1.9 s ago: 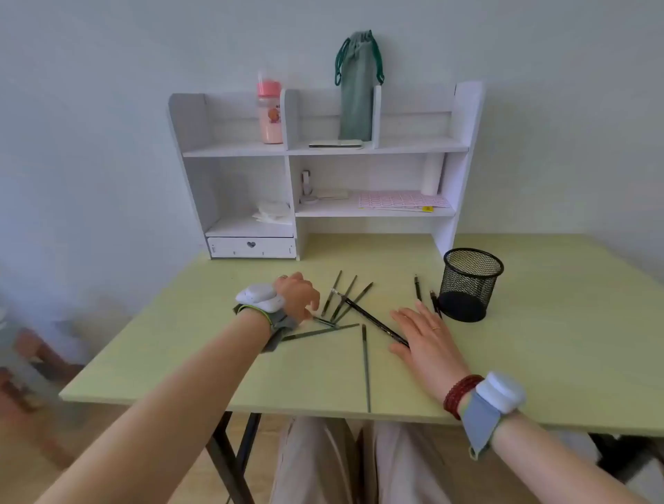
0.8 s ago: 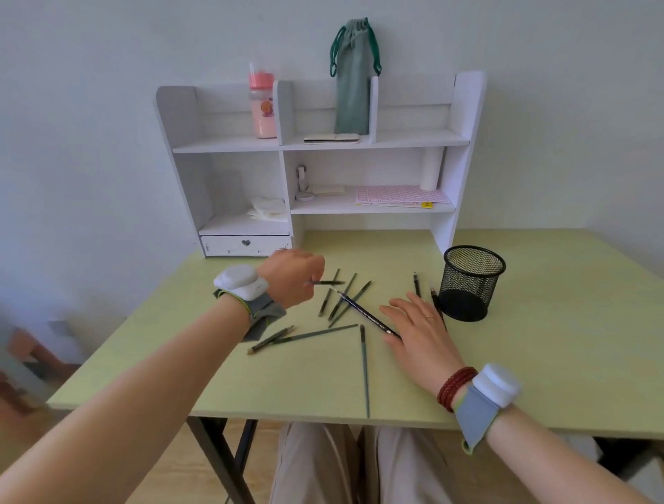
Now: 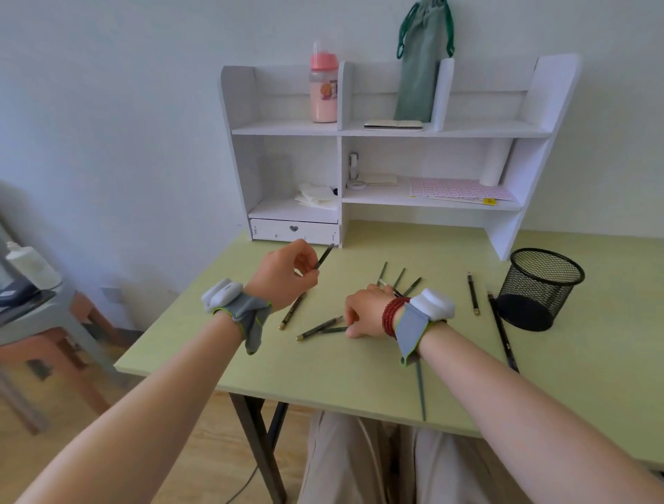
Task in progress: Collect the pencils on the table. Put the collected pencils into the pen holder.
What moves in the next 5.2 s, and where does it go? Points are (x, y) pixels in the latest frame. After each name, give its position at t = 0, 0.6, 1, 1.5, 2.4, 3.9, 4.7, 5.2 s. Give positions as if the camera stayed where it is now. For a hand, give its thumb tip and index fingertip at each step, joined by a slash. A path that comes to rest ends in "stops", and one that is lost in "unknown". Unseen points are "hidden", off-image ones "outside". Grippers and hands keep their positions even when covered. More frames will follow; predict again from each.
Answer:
green pencil: (314, 267) (317, 258) (371, 259) (403, 262) (379, 256) (410, 266) (440, 262) (556, 213)
green pencil: (348, 328) (372, 305) (397, 263) (409, 265) (383, 262) (411, 269) (440, 266) (557, 218)
green pencil: (419, 378) (419, 378) (419, 378) (419, 378) (419, 378) (419, 269) (450, 258) (574, 211)
left hand: (316, 270)/(316, 265) (321, 254)/(317, 250) (371, 250)/(372, 244) (406, 248)/(401, 250) (382, 233)/(377, 237) (411, 244)/(416, 251) (446, 238)/(458, 246) (480, 235)/(482, 230)
right hand: (345, 329)/(349, 323) (355, 297)/(357, 296) (389, 251)/(387, 243) (408, 257)/(408, 251) (417, 320)/(415, 305) (415, 245)/(413, 240) (447, 226)/(441, 233) (574, 184)/(572, 191)

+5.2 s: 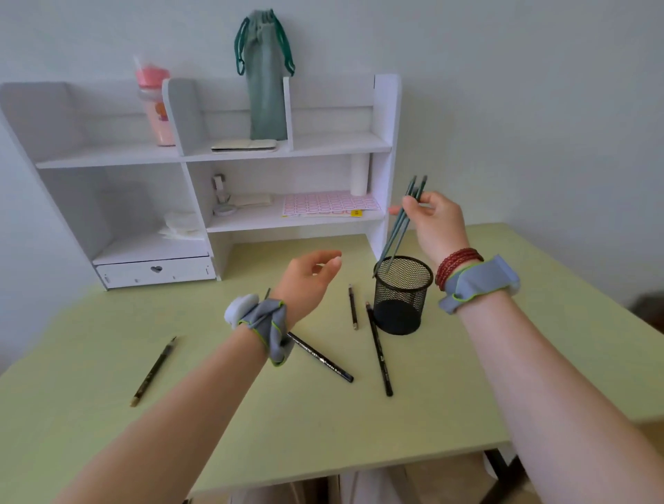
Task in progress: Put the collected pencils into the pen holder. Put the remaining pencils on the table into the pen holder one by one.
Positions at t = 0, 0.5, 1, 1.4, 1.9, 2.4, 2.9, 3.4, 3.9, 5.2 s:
black mesh pen holder: (400, 295) (400, 295) (400, 293) (398, 293) (329, 262) (235, 278) (224, 286) (233, 289) (238, 290) (249, 290)
green pencil: (396, 225) (427, 235) (408, 273) (396, 273) (325, 241) (247, 255) (237, 261) (246, 266) (253, 265) (254, 263)
green pencil: (399, 230) (429, 241) (411, 274) (400, 273) (317, 254) (219, 267) (208, 275) (217, 276) (221, 279) (229, 274)
green pencil: (406, 224) (437, 235) (418, 273) (394, 271) (328, 242) (250, 256) (239, 262) (248, 266) hidden (257, 264)
long black pencil with clear cap: (316, 355) (316, 355) (316, 355) (316, 355) (316, 355) (316, 355) (259, 327) (240, 183) (211, 243) (223, 251)
left hand: (337, 255)/(342, 248) (366, 278)/(363, 260) (417, 309)/(382, 268) (414, 302)/(378, 270) (357, 266)/(318, 237) (265, 273)/(227, 247) (254, 281)/(217, 257) (262, 286)/(223, 261) (270, 289)/(229, 260) (277, 284)/(241, 260)
right hand: (406, 197)/(404, 204) (438, 212)/(435, 218) (408, 251)/(408, 262) (406, 256)/(407, 241) (344, 210)/(339, 201) (281, 315)/(290, 298) (282, 325)/(284, 310) (298, 156)/(296, 145) (263, 218)/(264, 221) (337, 259)/(339, 266)

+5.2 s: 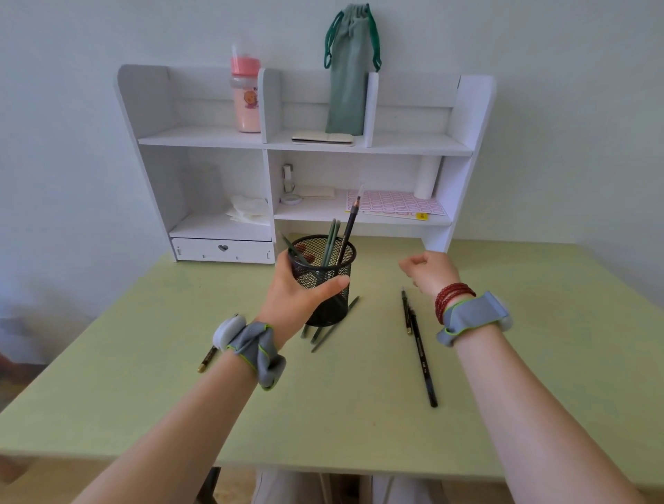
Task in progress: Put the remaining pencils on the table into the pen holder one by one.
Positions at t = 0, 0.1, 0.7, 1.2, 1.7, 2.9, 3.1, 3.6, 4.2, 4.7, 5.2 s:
black mesh pen holder: (323, 281) (324, 280) (325, 287) (322, 287) (331, 288) (331, 291) (330, 291) (323, 289) (332, 292) stops
long black pencil with clear cap: (345, 241) (347, 241) (345, 245) (340, 247) (355, 247) (351, 255) (350, 255) (341, 251) (355, 257) stops
short black pencil: (407, 312) (407, 312) hidden hidden (389, 220) (337, 265) (335, 268) (329, 268) (339, 271) stops
long black pencil with clear cap: (422, 355) (422, 355) (422, 355) (422, 355) (422, 355) (422, 355) (422, 355) (422, 355) (421, 359) (413, 304) (382, 229)
left hand: (350, 278)/(312, 250) (349, 279)/(313, 250) (350, 286)/(315, 259) (347, 286)/(312, 258) (356, 288)/(320, 258) (360, 292)/(326, 258) (359, 292)/(326, 259) (348, 286)/(314, 256) (357, 290)/(323, 260) (358, 294)/(325, 264) (358, 299)/(323, 265)
right hand: (402, 261)/(401, 268) (402, 270)/(403, 275) (394, 292)/(407, 301) (395, 277)/(403, 294) (392, 178)/(388, 185) (340, 242)/(342, 244) (343, 244)/(344, 238) (380, 268)/(380, 268) (403, 312)/(412, 307) (404, 249)/(405, 261) (398, 181)/(397, 173)

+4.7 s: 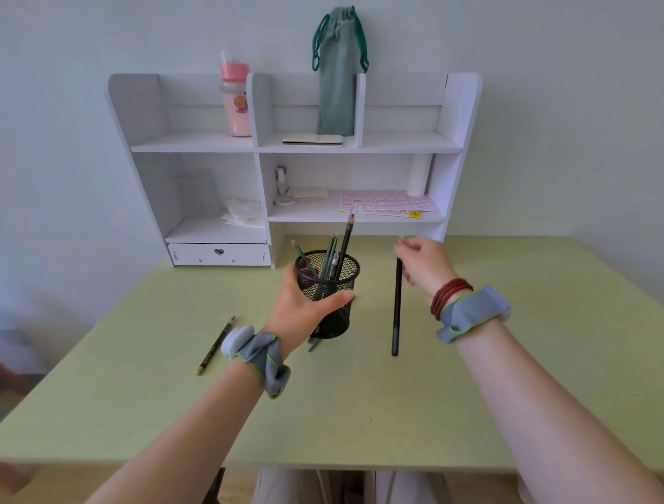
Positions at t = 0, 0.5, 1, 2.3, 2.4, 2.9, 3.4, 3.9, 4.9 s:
black mesh pen holder: (327, 294) (327, 295) (323, 291) (274, 284) (275, 286) (279, 284) (295, 289) (293, 289) (264, 284)
green pencil: (309, 265) (308, 266) (303, 263) (252, 258) (253, 260) (257, 257) (274, 261) (273, 260) (240, 260)
long black pencil with clear cap: (341, 257) (342, 257) (335, 262) (281, 246) (283, 248) (288, 247) (305, 250) (293, 249) (271, 247)
long black pencil with clear cap: (397, 298) (361, 227) (328, 248) (262, 240) (264, 241) (271, 241) (295, 246) (277, 245) (243, 245)
green pencil: hidden hidden hidden (347, 329) (353, 333) (356, 327) (333, 201) (303, 251) (281, 249)
left hand: (351, 292)/(318, 264) (351, 297)/(317, 265) (346, 289)/(313, 258) (295, 281)/(264, 258) (295, 282)/(265, 260) (302, 281)/(269, 257) (319, 286)/(285, 260) (319, 285)/(286, 258) (287, 279)/(253, 258)
right hand: (397, 247)/(398, 259) (387, 180)/(386, 172) (341, 217)/(339, 208) (350, 295)/(358, 284) (349, 296)/(359, 284) (343, 286)/(348, 285) (350, 169)/(346, 151) (304, 228)/(297, 217) (320, 301)/(302, 302)

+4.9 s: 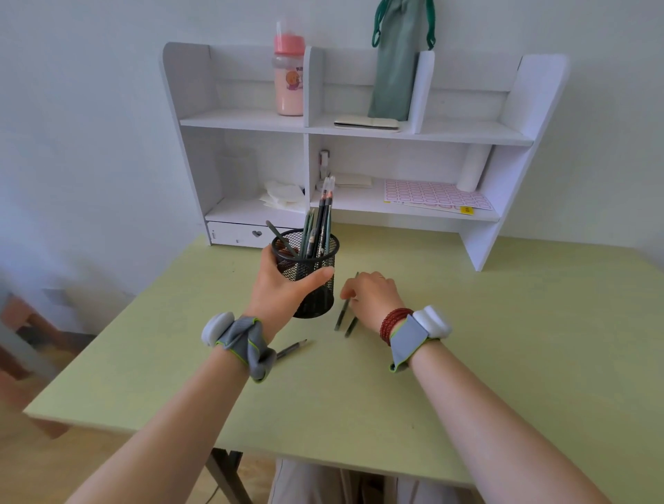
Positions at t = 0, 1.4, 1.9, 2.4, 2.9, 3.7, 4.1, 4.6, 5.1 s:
black mesh pen holder: (307, 272) (316, 269) (340, 276) (343, 282) (328, 274) (314, 272) (313, 273) (335, 278) (337, 283)
green pencil: (285, 245) (295, 240) (320, 242) (313, 244) (307, 246) (288, 242) (289, 242) (310, 244) hidden
long black pencil with clear cap: (317, 234) (328, 229) (332, 230) (337, 232) (341, 234) (316, 229) (317, 230) (340, 235) (312, 232)
long black pencil with clear cap: (324, 234) (337, 228) (340, 230) (344, 232) (347, 234) (323, 229) (323, 230) (346, 236) (319, 233)
green pencil: (328, 237) (339, 235) (343, 236) (347, 237) (351, 238) (328, 236) (328, 236) (351, 243) (324, 239)
green pencil: (345, 303) (399, 184) (345, 230) (334, 235) (312, 241) (293, 238) (292, 238) (315, 239) (285, 238)
green pencil: (355, 320) (355, 320) (355, 320) (355, 320) (355, 320) (363, 322) (386, 273) (345, 191) (319, 248)
left hand: (333, 269)/(297, 244) (343, 267)/(307, 240) (370, 276)/(332, 245) (367, 283)/(336, 250) (354, 272)/(318, 246) (341, 268)/(303, 243) (341, 270)/(304, 244) (363, 278)/(324, 246) (365, 281)/(328, 246)
right hand: (359, 293)/(340, 293) (403, 175)/(398, 170) (336, 211)/(330, 216) (325, 234)/(328, 243) (364, 204)/(360, 203) (351, 321)/(357, 315) (360, 247)/(365, 248) (349, 146)/(352, 144) (309, 228)/(311, 224)

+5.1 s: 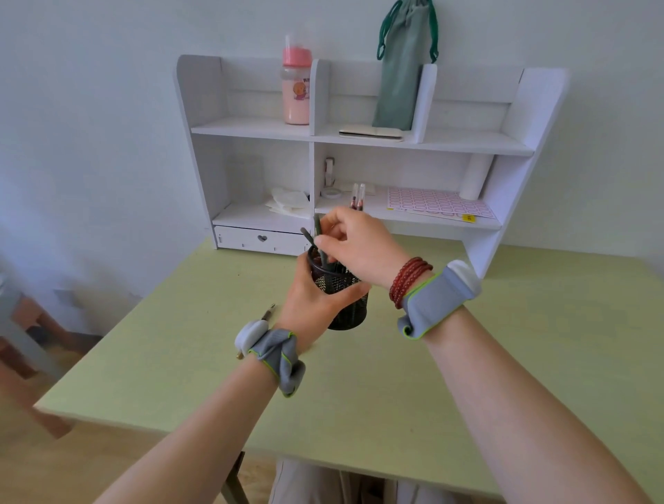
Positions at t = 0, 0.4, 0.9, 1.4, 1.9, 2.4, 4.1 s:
black mesh pen holder: (339, 288) (329, 287) (266, 274) (242, 281) (261, 277) (325, 282) (358, 312)
long black pencil with clear cap: (316, 238) (295, 235) (268, 232) (242, 241) (263, 235) (329, 237) hidden
long black pencil with clear cap: (322, 239) (302, 236) (275, 233) (250, 240) (271, 235) (336, 238) hidden
green pencil: (328, 245) (307, 242) (281, 239) (256, 246) (275, 241) hidden hidden
green pencil: (292, 242) (272, 241) (246, 239) (223, 250) (242, 242) (307, 244) hidden
green pencil: (323, 253) (303, 246) (230, 241) (204, 251) (224, 246) (296, 247) hidden
short dark gray pencil: (292, 353) (292, 353) (292, 353) (283, 359) (308, 305) (343, 238) hidden
left hand: (367, 286)/(331, 251) (356, 286)/(323, 252) (292, 273)/(256, 247) (267, 277)/(229, 255) (287, 274)/(250, 251) (353, 284)/(315, 252) (384, 319)/(347, 281)
right hand: (313, 234)/(315, 229) (308, 238)/(308, 237) (302, 226)/(299, 229) (285, 366)/(286, 344) (305, 300)/(309, 301) (338, 202)/(339, 210) (334, 257)/(334, 261)

